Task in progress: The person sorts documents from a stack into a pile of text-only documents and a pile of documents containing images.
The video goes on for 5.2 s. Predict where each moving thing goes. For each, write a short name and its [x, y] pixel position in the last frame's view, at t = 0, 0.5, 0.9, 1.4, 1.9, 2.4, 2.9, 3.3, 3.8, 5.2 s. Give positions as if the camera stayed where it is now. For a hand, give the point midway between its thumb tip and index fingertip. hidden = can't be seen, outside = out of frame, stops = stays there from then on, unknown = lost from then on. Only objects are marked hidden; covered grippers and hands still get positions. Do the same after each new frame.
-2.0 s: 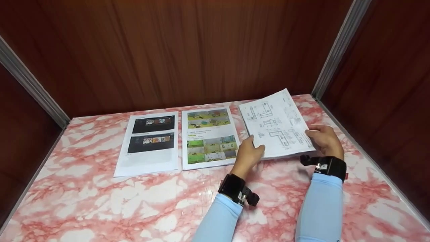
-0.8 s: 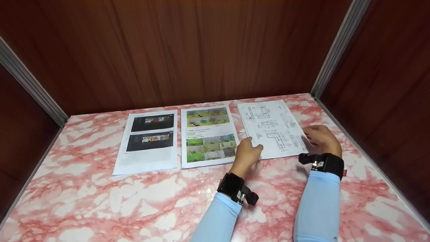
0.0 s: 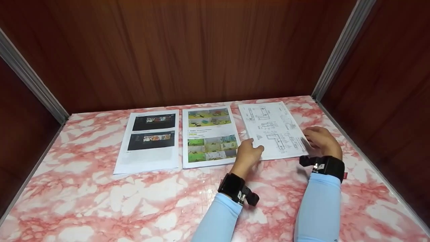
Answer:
left hand: [260, 140] [260, 138] [259, 131] [234, 115] [187, 131] [189, 140] [189, 138] [191, 139] [190, 137] [187, 133]
right hand: [307, 127] [310, 125] [312, 117] [282, 101] [236, 124] [239, 137] [237, 138] [236, 137] [237, 135] [235, 134]

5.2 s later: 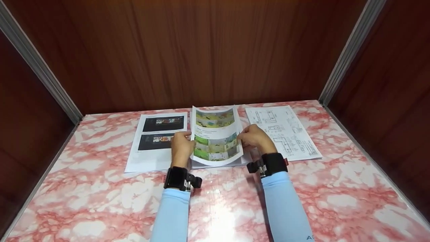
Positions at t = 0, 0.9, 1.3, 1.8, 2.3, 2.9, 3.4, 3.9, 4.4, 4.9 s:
sheet with colorful green pictures: [216, 136] [210, 131] [180, 126] [157, 129] [158, 136] [159, 140] stops
left hand: [196, 135] [188, 136] [159, 129] [134, 135] [135, 142] [135, 146] [131, 148] [132, 149] [131, 147] [131, 130]
right hand: [242, 136] [238, 135] [210, 130] [188, 137] [188, 142] [189, 143] [190, 140] [187, 142] [187, 141] [200, 123]

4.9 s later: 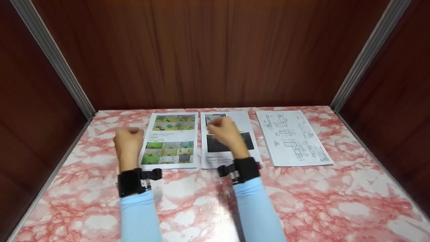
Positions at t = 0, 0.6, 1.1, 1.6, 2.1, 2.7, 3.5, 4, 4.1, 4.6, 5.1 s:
sheet with two photos and yellow highlight: [229, 139] [229, 139] [229, 139] [229, 139] [229, 138] [231, 138] [229, 139] [225, 136] [222, 132] [198, 125] [178, 124]
left hand: [145, 127] [196, 130] [201, 140] [207, 141] [208, 140] [211, 138] [208, 139] [203, 138] [199, 135] [173, 129] [152, 126]
right hand: [212, 124] [259, 122] [261, 136] [259, 140] [258, 141] [258, 140] [258, 140] [254, 136] [251, 134] [229, 131] [208, 131]

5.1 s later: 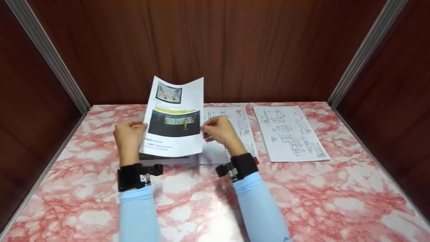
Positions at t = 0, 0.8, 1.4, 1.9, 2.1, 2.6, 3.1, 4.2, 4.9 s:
sheet with two photos and yellow highlight: [175, 119] [165, 129] [166, 134] stops
left hand: [148, 120] [140, 131] [141, 135] [139, 135] [137, 136] [138, 138] [138, 137] [164, 117] [203, 133]
right hand: [205, 126] [195, 136] [196, 139] [196, 140] [198, 140] [199, 142] [198, 141] [224, 127] [259, 133]

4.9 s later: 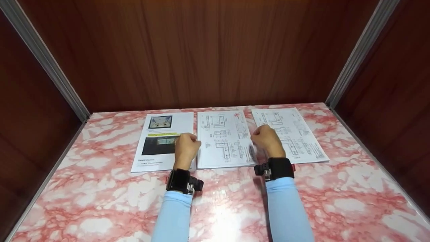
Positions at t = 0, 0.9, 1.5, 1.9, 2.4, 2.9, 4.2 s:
technical drawing sheet with red stamp: [225, 138] [225, 138] [224, 138] [224, 139] [231, 135] [233, 142] [232, 142]
left hand: [201, 137] [204, 139] [205, 140] [204, 139] [204, 138] [209, 141] [213, 141]

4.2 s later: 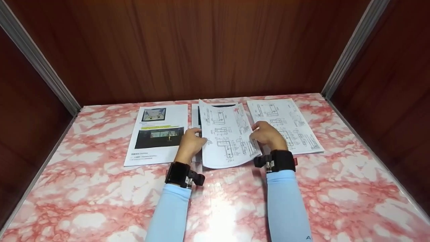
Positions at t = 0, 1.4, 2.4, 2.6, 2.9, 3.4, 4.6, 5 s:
technical drawing sheet with red stamp: [227, 134] [266, 109] [283, 120] [283, 123] [281, 125] stops
left hand: [208, 133] [246, 118] [269, 135] [270, 135] [270, 136] [268, 136] [267, 130] [265, 124]
right hand: [255, 132] [302, 113] [317, 123] [316, 125] [316, 126] [316, 129] [320, 115] [308, 108]

